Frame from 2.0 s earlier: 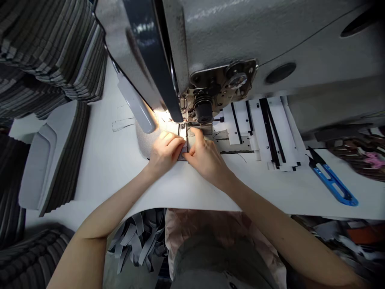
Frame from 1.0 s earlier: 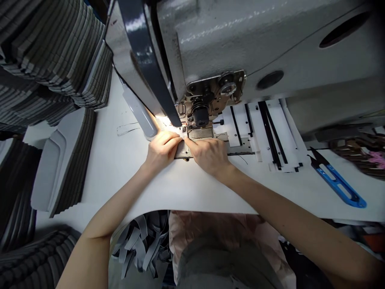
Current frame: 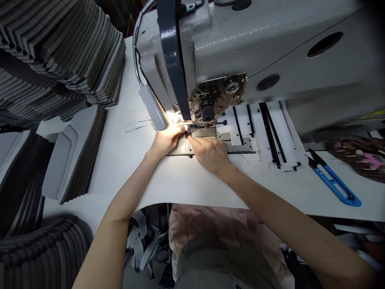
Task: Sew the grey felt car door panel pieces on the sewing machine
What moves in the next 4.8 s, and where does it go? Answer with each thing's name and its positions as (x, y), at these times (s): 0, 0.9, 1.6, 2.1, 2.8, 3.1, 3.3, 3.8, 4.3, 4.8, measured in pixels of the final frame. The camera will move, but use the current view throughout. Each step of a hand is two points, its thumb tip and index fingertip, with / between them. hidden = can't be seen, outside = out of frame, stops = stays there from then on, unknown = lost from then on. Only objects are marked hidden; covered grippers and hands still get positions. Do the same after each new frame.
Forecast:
grey panel joined to black and orange fabric: (173, 119) (136, 172) (150, 184) (117, 217) hidden hidden hidden hidden hidden hidden
long grey felt panel with flared end: hidden outside outside (127, 254) (156, 227) (157, 217) (162, 207) (160, 205) (164, 210) (163, 209)
right hand: (200, 146)/(190, 141) (151, 180)/(151, 145) (145, 160)/(139, 139) (139, 176)/(147, 162) (183, 172)/(184, 178) (185, 171)/(186, 177) (190, 164)/(187, 170) (190, 162)/(187, 168) (191, 163)/(187, 168) (229, 116)/(236, 108)

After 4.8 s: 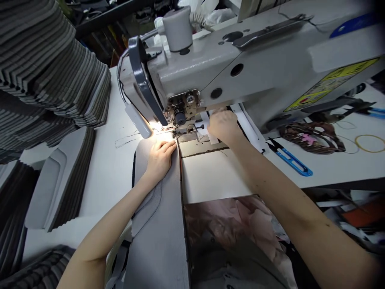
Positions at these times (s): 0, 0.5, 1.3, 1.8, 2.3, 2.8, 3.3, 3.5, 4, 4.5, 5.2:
long grey felt panel with flared end: (158, 210) (159, 215) (154, 209) (155, 204) (156, 207) (158, 203) (158, 193) (158, 188) (155, 179) (154, 168) (149, 158)
long white strip with black edge: (212, 132) (208, 154) (198, 207) (184, 203) (181, 200) (183, 195) (180, 181) (180, 176) (178, 166) (177, 157) (176, 147)
left hand: (170, 149)/(179, 146) (169, 151)/(178, 146) (172, 153)/(177, 148) (172, 157)/(178, 150) (173, 159)/(180, 151) (174, 151)/(178, 148) (174, 149)/(179, 148) (174, 150)/(178, 150) (174, 147)/(178, 147) (175, 149)/(178, 152) (175, 151)/(178, 153)

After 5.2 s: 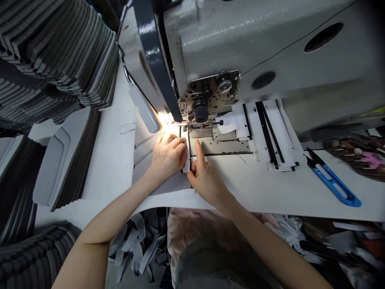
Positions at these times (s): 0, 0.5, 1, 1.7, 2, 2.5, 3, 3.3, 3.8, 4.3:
long grey felt panel with flared end: (153, 153) (152, 146) (155, 144) (156, 146) (157, 144) (154, 139) (152, 136) (150, 132) stops
long white strip with black edge: (185, 143) (186, 138) (185, 136) (185, 138) (185, 138) (184, 132) hidden hidden hidden hidden
left hand: (183, 148)/(187, 149) (182, 136)/(183, 141) (187, 155)/(192, 152) (181, 160)/(191, 158) (181, 159)/(191, 157) (180, 146)/(189, 145) (178, 139)/(186, 137) (176, 139)/(185, 138) (177, 130)/(181, 133) (170, 132)/(180, 129)
right hand: (192, 171)/(195, 141) (191, 155)/(197, 128) (191, 160)/(197, 132) (193, 164)/(191, 159) (198, 170)/(191, 170) (198, 160)/(186, 155) (198, 147)/(187, 145) (196, 145)/(184, 136) (194, 147)/(184, 141) (194, 147)/(185, 143)

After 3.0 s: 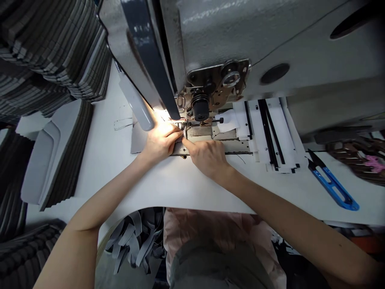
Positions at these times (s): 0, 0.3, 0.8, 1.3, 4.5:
long grey felt panel with flared end: (147, 133) (145, 129) (144, 126) (145, 126) hidden
left hand: (176, 137)/(184, 135) (174, 136)/(183, 136) (174, 127)/(179, 131) (167, 130)/(177, 127) unknown
right hand: (196, 146)/(184, 143) (194, 143)/(182, 134) (192, 145)/(182, 139) (192, 146)/(183, 141) (164, 183)/(156, 177)

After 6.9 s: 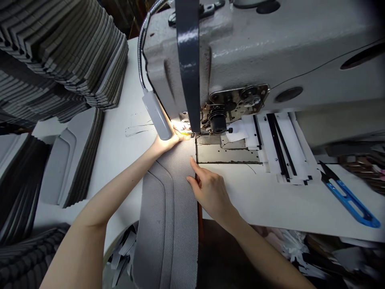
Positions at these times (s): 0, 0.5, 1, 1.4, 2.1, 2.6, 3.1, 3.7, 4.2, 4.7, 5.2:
rounded grey felt panel: (170, 213) (169, 214) (169, 218) (169, 216) (167, 212) (170, 208) (170, 200) (167, 186) (167, 174) (167, 162) (166, 152)
orange and black fabric piece: (200, 225) (198, 219) (200, 227) (200, 220) (200, 213) (201, 208) hidden hidden hidden hidden hidden
short white strip with black edge: (251, 132) (251, 132) (255, 129) (234, 179) (192, 210) (194, 205) (194, 195) (191, 180) (190, 171) (192, 161) (193, 151)
left hand: (188, 136)/(183, 136) (187, 157)/(198, 151) (187, 158)/(198, 152) (187, 158)/(196, 154) (188, 159)/(198, 153) (190, 156)/(196, 154) (189, 151)/(196, 151) (190, 165)/(200, 158) (190, 153)/(199, 148) (190, 157)/(200, 149) (193, 156)/(200, 151)
right hand: (191, 177)/(188, 159) (192, 176)/(189, 161) (266, 136)/(258, 134) (247, 205)/(229, 186) (198, 266)/(194, 269) (202, 244)/(201, 248) (205, 230)/(200, 199) (197, 212)/(193, 186) (197, 195)/(193, 173) (194, 191)/(193, 169) (195, 182)/(193, 163)

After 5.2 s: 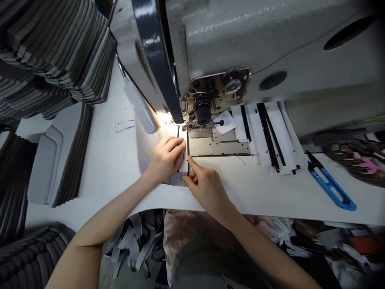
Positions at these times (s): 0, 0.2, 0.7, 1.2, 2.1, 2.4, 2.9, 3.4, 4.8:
rounded grey felt panel: (156, 147) (155, 144) (155, 138) (155, 136) (158, 138) (158, 135) (162, 125) (165, 120) (168, 118)
short white strip with black edge: (183, 144) (183, 141) (183, 137) (183, 134) (183, 136) (183, 134) hidden hidden hidden
left hand: (183, 150)/(190, 145) (183, 153)/(189, 148) (184, 144)/(185, 147) (182, 148)/(187, 150) (178, 151)/(188, 148) (178, 148)/(187, 145) (178, 137)/(186, 137) (177, 136)/(182, 135) (162, 116)/(170, 113)
right hand: (186, 175)/(185, 157) (187, 170)/(186, 149) (188, 159)/(191, 136) (189, 154)/(187, 158) (191, 160)/(187, 161) (191, 157)/(186, 157) (193, 147)/(185, 146) (195, 143)/(184, 141) (195, 150)/(190, 150)

